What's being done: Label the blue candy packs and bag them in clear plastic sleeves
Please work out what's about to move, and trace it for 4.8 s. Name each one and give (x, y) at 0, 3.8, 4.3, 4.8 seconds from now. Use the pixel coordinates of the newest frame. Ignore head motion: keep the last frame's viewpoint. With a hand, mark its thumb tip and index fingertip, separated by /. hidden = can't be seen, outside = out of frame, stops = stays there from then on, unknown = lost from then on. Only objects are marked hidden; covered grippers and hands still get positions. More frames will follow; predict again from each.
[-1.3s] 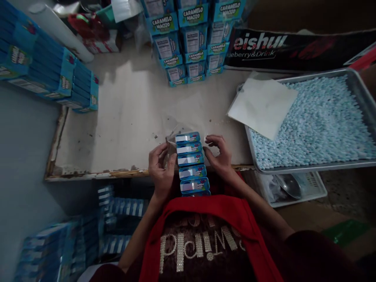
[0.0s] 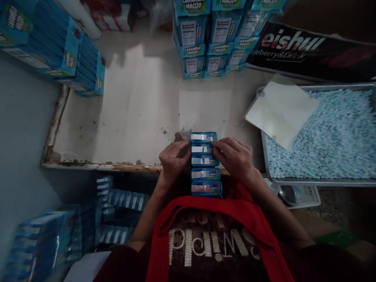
blue candy pack: (206, 164) (207, 170) (207, 171) (204, 145)
clear plastic sleeve: (205, 121) (205, 142) (205, 154) (204, 135)
left hand: (190, 145)/(190, 143) (187, 175)/(192, 162) (195, 206)/(184, 168) (204, 180)/(188, 142)
right hand: (214, 143)/(212, 144) (223, 179)/(214, 161) (218, 208)/(222, 170) (207, 179)/(219, 145)

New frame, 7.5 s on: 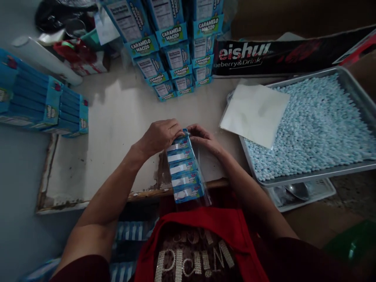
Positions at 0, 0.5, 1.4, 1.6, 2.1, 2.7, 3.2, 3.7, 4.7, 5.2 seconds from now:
blue candy pack: (184, 167) (184, 168) (183, 166) (185, 164) (187, 163) (185, 163) (184, 160) (186, 155) (181, 162) (122, 125)
clear plastic sleeve: (186, 169) (185, 169) (184, 168) (186, 166) (188, 165) (186, 165) (185, 162) (187, 156) (182, 165) (124, 127)
left hand: (184, 132)/(179, 136) (191, 126)/(175, 132) (163, 133)/(162, 139) (158, 134)/(163, 135) (166, 135)/(167, 134) (151, 125)/(158, 131) (157, 127)/(162, 136) (156, 122)/(163, 133) (166, 167)/(175, 160) (114, 124)/(123, 117)
right hand: (189, 138)/(187, 131) (189, 126)/(192, 132) (182, 126)/(189, 122) (185, 122)/(190, 121) (181, 122)/(186, 121) (187, 113)/(190, 119) (178, 122)/(188, 128) (182, 116)/(189, 125) (190, 161)/(188, 145) (139, 138)/(148, 117)

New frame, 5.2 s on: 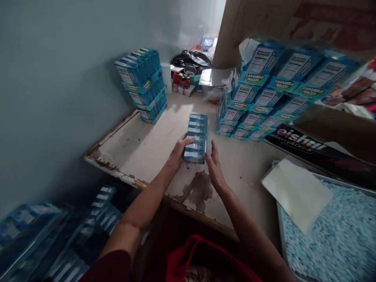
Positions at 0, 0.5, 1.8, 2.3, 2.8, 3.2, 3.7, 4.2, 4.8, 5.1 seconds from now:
blue candy pack: (196, 139) (213, 112) (210, 118) stops
clear plastic sleeve: (196, 140) (214, 110) (211, 116) stops
blue candy pack: (138, 67) (138, 67) hidden hidden hidden (200, 223) (200, 223) (200, 223) (198, 223) (197, 221)
clear plastic sleeve: hidden hidden (291, 185) (296, 189) (282, 167) (214, 156) (205, 173) (208, 174) (205, 167) (206, 170)
left hand: (198, 137)/(198, 133) (202, 108)/(204, 115) unknown
right hand: (206, 154)/(210, 142) (220, 189)/(220, 181) (280, 204)/(274, 200) (284, 189)/(293, 196) (252, 167)/(266, 171) (200, 171)/(204, 163) (220, 187)/(219, 188) (218, 189)/(218, 191) (222, 199)/(217, 199) (223, 202)/(216, 199)

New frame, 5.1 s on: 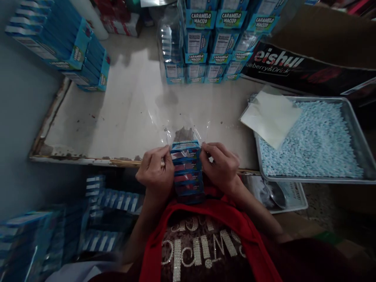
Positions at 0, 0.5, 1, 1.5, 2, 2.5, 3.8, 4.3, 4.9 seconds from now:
blue candy pack: (187, 171) (187, 171) (185, 172) (186, 170) (190, 172) (200, 161) (199, 163) (200, 168) (202, 157)
clear plastic sleeve: (179, 121) (178, 117) (170, 118) (173, 117) (189, 119) (199, 126) (200, 131) (199, 144) (199, 149)
left hand: (167, 149)/(170, 148) (167, 152)/(164, 152) (168, 162)/(172, 164) (176, 138)/(176, 138) unknown
right hand: (204, 147)/(198, 147) (203, 151)/(196, 147) (202, 160)/(196, 159) (196, 138)/(194, 138) (209, 154)/(199, 153) (215, 150)/(215, 145) (215, 159)/(208, 147) (220, 178)/(210, 164) (215, 191)/(215, 171)

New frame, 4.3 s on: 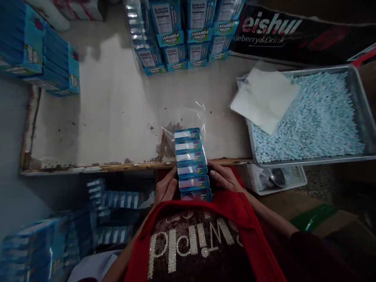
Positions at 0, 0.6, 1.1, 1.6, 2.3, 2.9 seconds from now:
blue candy pack: (192, 164) (193, 152) (193, 132) (187, 132) (190, 137) (188, 136)
clear plastic sleeve: (187, 139) (188, 145) (190, 129) (186, 131) (189, 139) (187, 137)
left hand: (173, 178)/(181, 165) (175, 186)/(176, 164) (195, 166)/(186, 150) (183, 167)/(183, 161) (174, 116)/(162, 99) (167, 65)/(166, 70)
right hand: (210, 173)/(200, 159) (206, 185)/(206, 165) (202, 161)/(202, 156) (202, 162)/(200, 157) (199, 171)/(215, 156) (198, 166)/(193, 159)

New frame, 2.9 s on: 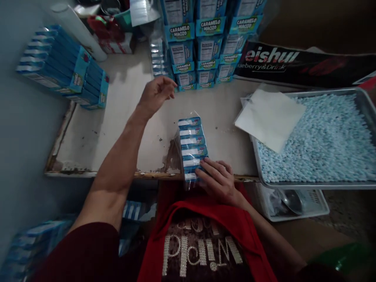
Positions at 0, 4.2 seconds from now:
blue candy pack: (193, 150) (161, 38)
clear plastic sleeve: (192, 150) (159, 30)
blue candy pack: (54, 59) (147, 151)
left hand: (178, 89)/(178, 92) (187, 152)/(160, 120)
right hand: (200, 179)/(196, 172) (248, 139)/(251, 133)

